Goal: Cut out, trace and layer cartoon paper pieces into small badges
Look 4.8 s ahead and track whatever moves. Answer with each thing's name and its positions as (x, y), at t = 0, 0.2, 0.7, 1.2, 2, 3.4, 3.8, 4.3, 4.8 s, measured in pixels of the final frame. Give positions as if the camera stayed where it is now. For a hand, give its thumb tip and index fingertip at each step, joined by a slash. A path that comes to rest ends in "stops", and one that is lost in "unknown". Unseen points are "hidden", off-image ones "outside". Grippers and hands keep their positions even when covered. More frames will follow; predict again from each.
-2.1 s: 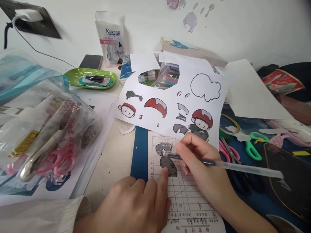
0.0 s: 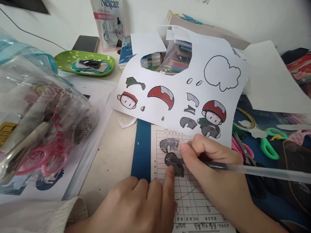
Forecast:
black pen with translucent barrel: (243, 170) (243, 170) (243, 169) (249, 163) (249, 164) (256, 160) (250, 160) (247, 157) (247, 157)
dark gray paper cutout: (174, 164) (174, 164) (174, 164) (174, 164) (174, 164) (169, 171) stops
left hand: (157, 193)/(170, 175) (157, 192)/(169, 175) (160, 194)/(171, 176) (156, 193)/(170, 175) (157, 193)/(171, 174) (171, 196)/(170, 171) (170, 196)/(170, 172) stops
right hand: (183, 144)/(209, 167) (183, 144)/(210, 168) (184, 144)/(210, 167) (193, 140)/(215, 165) (190, 140)/(216, 162) (186, 145)/(213, 168) (186, 146)/(212, 169) (184, 145)/(209, 167) (185, 145)/(212, 165)

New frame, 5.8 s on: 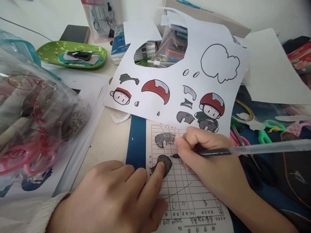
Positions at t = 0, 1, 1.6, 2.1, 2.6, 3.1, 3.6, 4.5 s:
black pen with translucent barrel: (243, 150) (244, 153) (245, 153) (245, 153) (245, 152) (244, 154) (245, 154) (275, 177)
left hand: (163, 193)/(166, 168) (163, 190)/(166, 166) (163, 191)/(166, 167) (161, 189)/(165, 165) (162, 192)/(165, 168) (162, 191)/(165, 167) (163, 193)/(166, 168) (161, 192)/(154, 174)
right hand: (180, 139)/(203, 161) (185, 142)/(208, 166) (185, 142)/(210, 164) (183, 141)/(210, 164) (183, 141)/(208, 166) (186, 144)/(212, 166) (185, 143)/(209, 166) (194, 134)/(194, 148)

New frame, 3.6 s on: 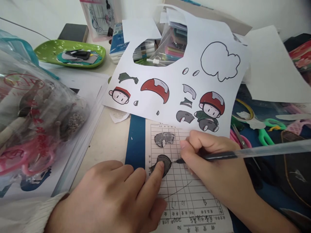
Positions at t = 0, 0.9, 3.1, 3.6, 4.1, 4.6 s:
black pen with translucent barrel: (245, 153) (276, 177) outside outside hidden outside
left hand: (162, 193)/(165, 167) (160, 192)/(153, 174) unknown
right hand: (185, 143)/(209, 166) (193, 133)/(193, 148) outside outside (258, 160)/(245, 191) (197, 159)/(200, 192)

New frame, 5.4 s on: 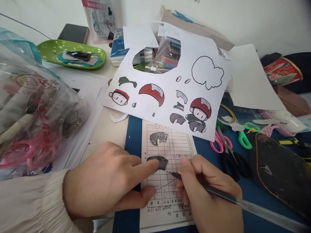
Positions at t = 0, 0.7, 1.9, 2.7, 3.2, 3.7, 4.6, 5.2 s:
right hand: (183, 160)/(190, 195) (182, 161)/(192, 194) (182, 160)/(191, 194) (181, 160)/(187, 193) (181, 160)/(188, 194) (184, 158)/(190, 190) (191, 148)/(185, 169) (189, 152)/(187, 183)

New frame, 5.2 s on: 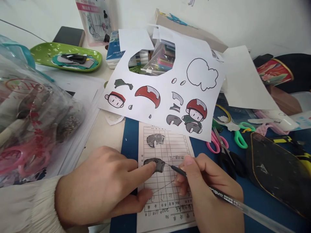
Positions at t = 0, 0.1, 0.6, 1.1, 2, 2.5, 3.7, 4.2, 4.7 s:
black pen with translucent barrel: (227, 199) (226, 198) (226, 200) (237, 190) (213, 153) (219, 156) (221, 155) (223, 159) (215, 157)
left hand: (150, 187)/(154, 172) (151, 186)/(154, 174) (150, 186)/(153, 173) (150, 187)/(153, 172) (148, 184)/(151, 173) (149, 183)/(152, 173) (147, 181)/(156, 169) stops
right hand: (185, 154)/(184, 185) (184, 155)/(185, 186) (184, 156)/(184, 186) (186, 148)/(182, 163) (171, 140)/(190, 162) (173, 144)/(191, 166) (172, 143)/(193, 162) (173, 144)/(191, 168) (168, 138)/(172, 162)

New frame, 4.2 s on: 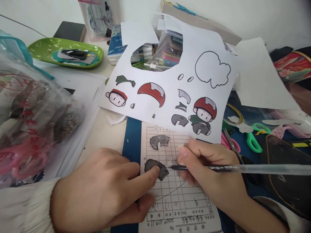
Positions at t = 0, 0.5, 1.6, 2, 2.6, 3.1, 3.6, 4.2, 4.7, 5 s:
black pen with translucent barrel: (239, 168) (230, 165) (228, 170) (228, 170) (227, 170) (230, 170) (229, 172) (231, 171) (267, 154) hidden
left hand: (150, 189)/(158, 178) (149, 189)/(156, 176) (149, 188)/(157, 174) (149, 188)/(156, 174) (149, 187)/(157, 173) (148, 187)/(156, 173) (148, 188)/(158, 173) (148, 188)/(158, 175) (145, 177)/(155, 159) (139, 175)/(150, 152)
right hand: (179, 147)/(199, 175) (174, 140)/(178, 167) (176, 148)/(186, 178) (176, 148)/(186, 178) (177, 149)/(185, 179) (177, 149)/(188, 180) (179, 149)/(186, 179) (177, 149)/(194, 180) (216, 123)/(213, 152) (264, 152)/(233, 182)

